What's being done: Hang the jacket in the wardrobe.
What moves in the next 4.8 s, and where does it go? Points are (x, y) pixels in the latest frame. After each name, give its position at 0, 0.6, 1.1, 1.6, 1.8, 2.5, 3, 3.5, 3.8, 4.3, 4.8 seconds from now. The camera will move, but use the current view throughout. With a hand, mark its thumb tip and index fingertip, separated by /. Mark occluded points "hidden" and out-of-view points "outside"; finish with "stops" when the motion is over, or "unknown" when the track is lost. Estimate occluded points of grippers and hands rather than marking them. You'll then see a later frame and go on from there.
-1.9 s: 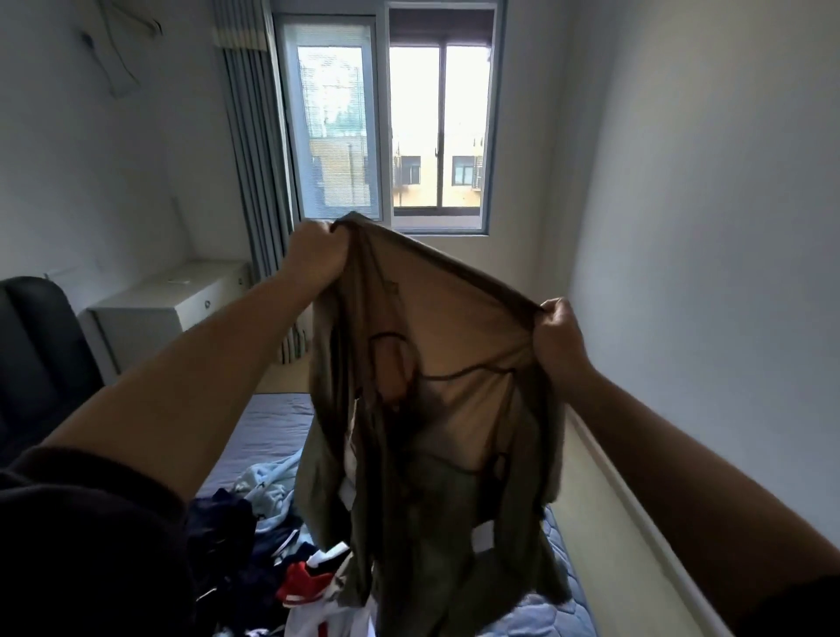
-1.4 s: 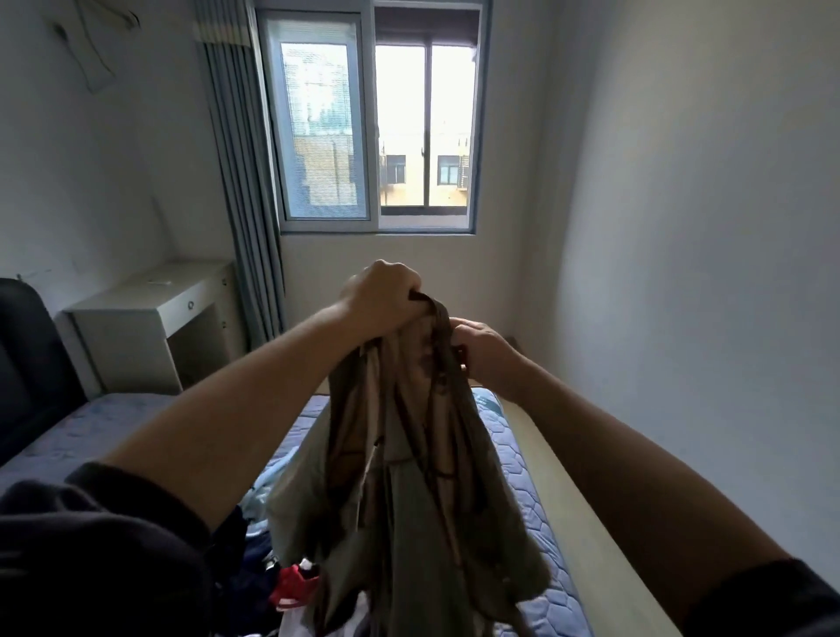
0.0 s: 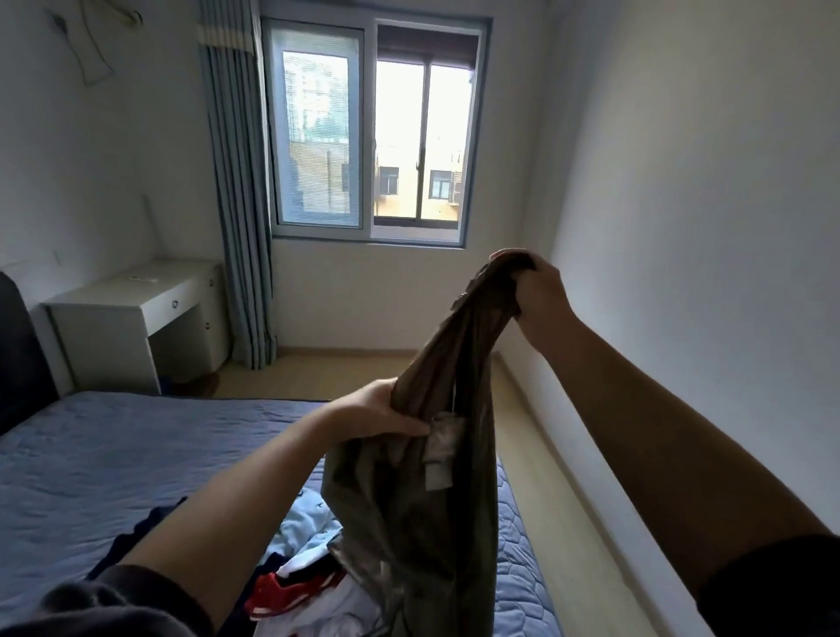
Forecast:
olive-brown zip-up jacket: (427, 473) (493, 458) (505, 456) (469, 494) (438, 516) outside outside outside outside outside outside
left hand: (426, 431)/(424, 413) (447, 398)/(458, 399) (456, 363)/(439, 363) (409, 355)/(405, 362) (380, 382)/(381, 386) (343, 626)/(341, 615) outside outside outside outside outside
right hand: (510, 280)/(492, 258) (570, 272)/(558, 257) (628, 271)/(613, 257) (595, 304)/(605, 315) (536, 374)/(533, 377) (425, 623)/(426, 613) outside outside outside outside outside

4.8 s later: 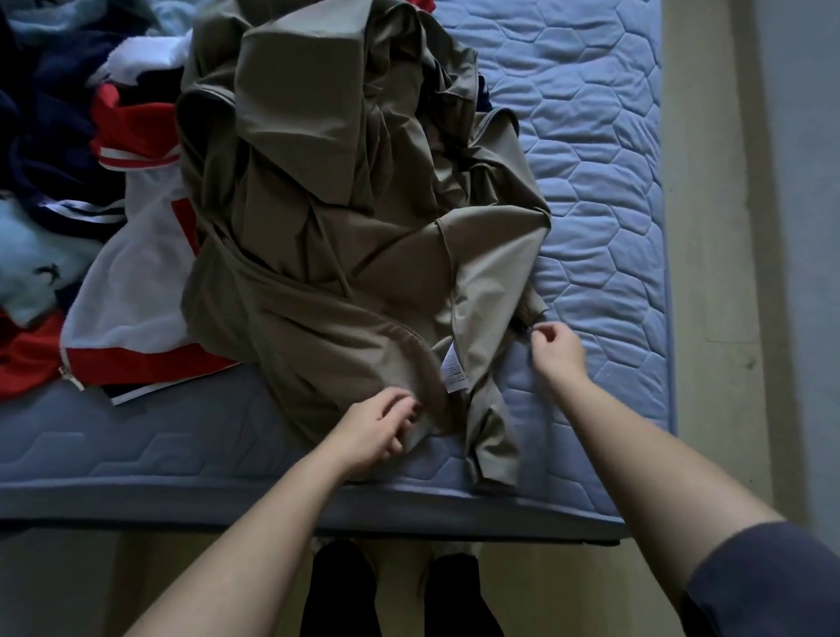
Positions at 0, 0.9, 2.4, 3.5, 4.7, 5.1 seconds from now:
olive-brown zip-up jacket: (367, 243) (380, 242) (372, 261) (351, 265) (344, 269) (342, 264)
left hand: (412, 401)/(417, 405) (423, 377)/(426, 378) (457, 406)/(455, 418) (424, 398)/(429, 412) (417, 429)/(382, 472) (409, 441)/(373, 475)
right hand: (535, 335)/(530, 332) (588, 354)/(592, 351) (488, 434)/(470, 409) (462, 430)/(455, 413) (425, 447)/(443, 489) (423, 445)/(448, 452)

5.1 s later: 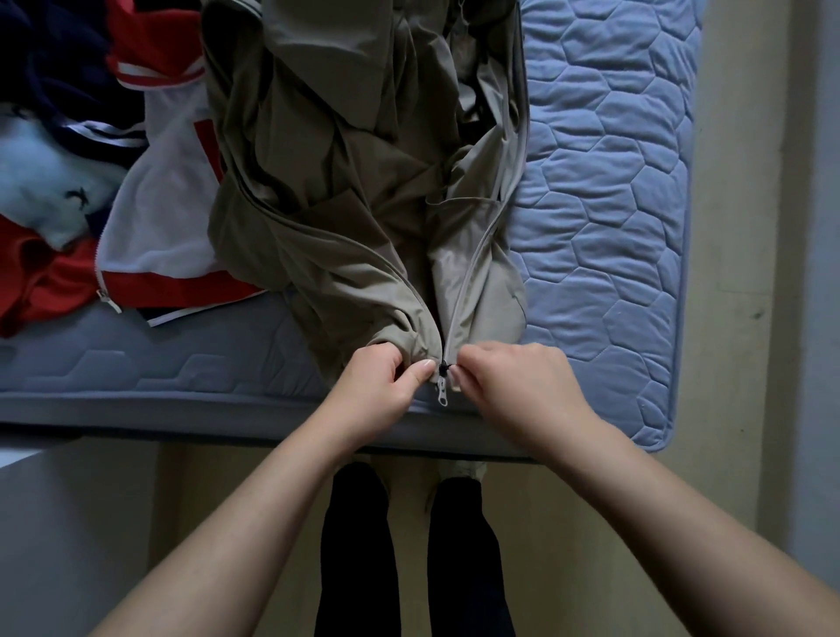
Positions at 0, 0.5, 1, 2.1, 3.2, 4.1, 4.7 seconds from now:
olive-brown zip-up jacket: (370, 184) (366, 147) (365, 171) (352, 155) (359, 181) (391, 147) (400, 184)
left hand: (430, 358)/(398, 385) (416, 346)/(409, 383) (400, 398)/(393, 436) (417, 336)/(394, 352) (389, 308)/(392, 307) outside (161, 228)/(237, 172)
right hand: (445, 358)/(467, 366) (437, 350)/(460, 349) (448, 252)/(470, 263) (430, 253)/(425, 252) (437, 102)/(425, 103) (491, 93)/(466, 149) unknown

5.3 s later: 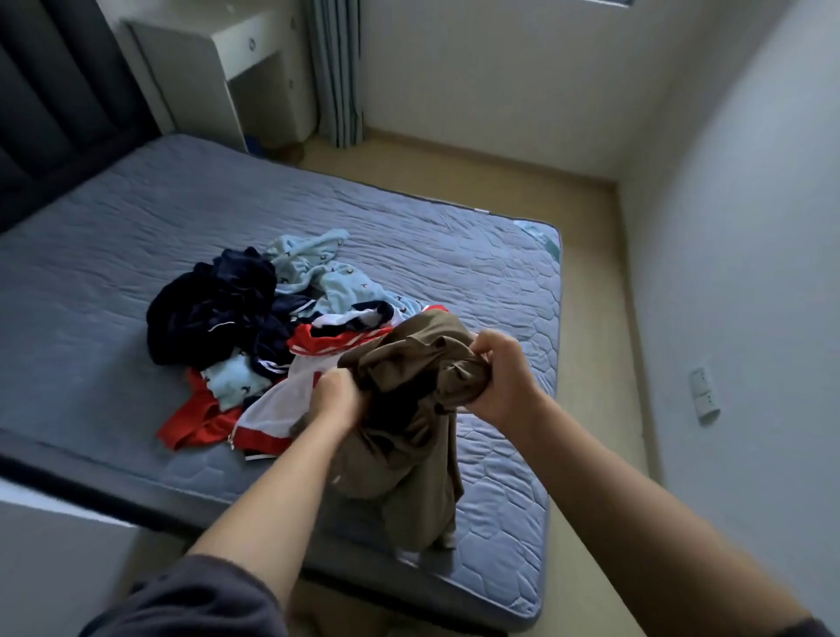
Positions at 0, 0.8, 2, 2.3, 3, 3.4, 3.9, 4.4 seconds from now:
olive-brown zip-up jacket: (407, 420) (376, 421) (437, 451) (391, 439) outside hidden hidden hidden
left hand: (355, 380)/(352, 381) (145, 326)/(156, 314) (367, 340)/(354, 339) (279, 239)/(288, 260) unknown
right hand: (466, 351)/(442, 343) (441, 255)/(420, 224) (544, 243)/(545, 219) (511, 256)/(498, 256) (84, 447)/(76, 447) unknown

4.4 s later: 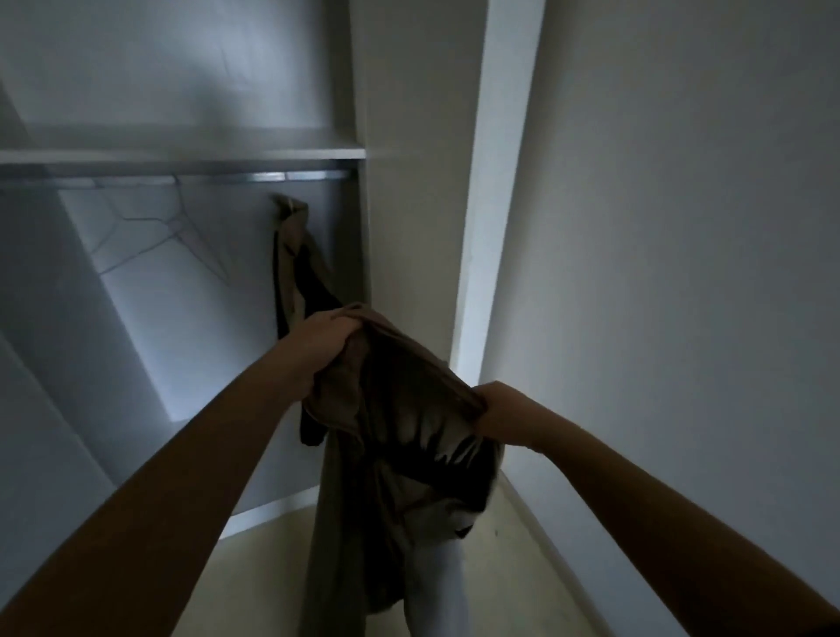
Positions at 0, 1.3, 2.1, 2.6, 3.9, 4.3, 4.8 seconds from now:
olive-brown zip-up jacket: (394, 473) (140, 288) (159, 294) (134, 326) (202, 343) (216, 368) (257, 360)
white wire hanger: hidden (229, 246) (241, 237) (239, 256) (264, 308) (255, 289) (261, 262)
left hand: (361, 316)/(374, 328) (118, 227)/(123, 236) (131, 235)/(134, 243) (133, 241)/(134, 254) (158, 215)/(169, 223) (208, 255)/(209, 256) (226, 292)/(232, 300)
right hand: (474, 425)/(463, 425) (234, 233)/(241, 236) (235, 204)/(234, 208) (245, 239)/(237, 252) (276, 304)/(272, 328) (243, 276)/(242, 285) (247, 235)/(245, 249)

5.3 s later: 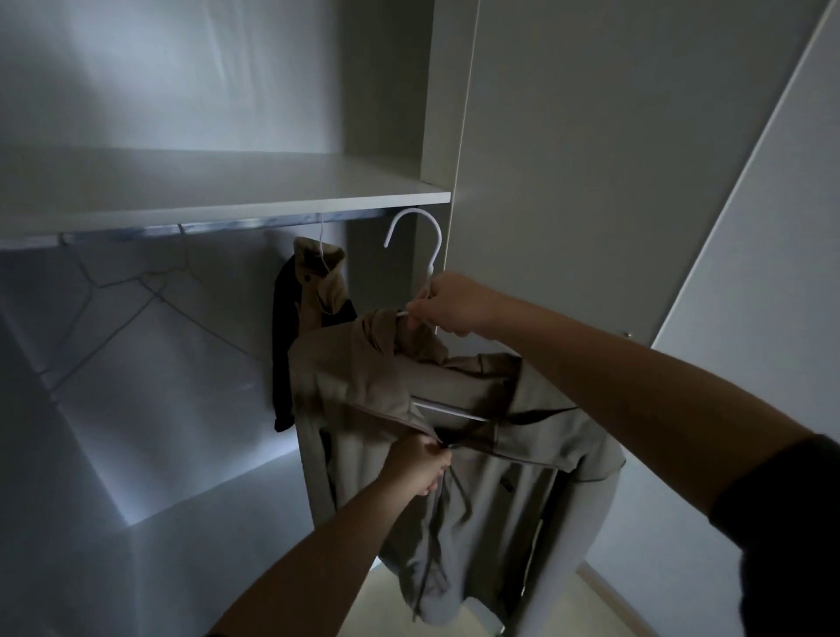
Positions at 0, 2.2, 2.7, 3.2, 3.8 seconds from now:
olive-brown zip-up jacket: (453, 473) (316, 352) (312, 363) stops
white wire hanger: (430, 335) (294, 262) (290, 277) stops
right hand: (409, 300)/(413, 323) (284, 250)/(286, 251) (286, 265)/(291, 255) (291, 354)/(277, 347) (295, 344)/(291, 344)

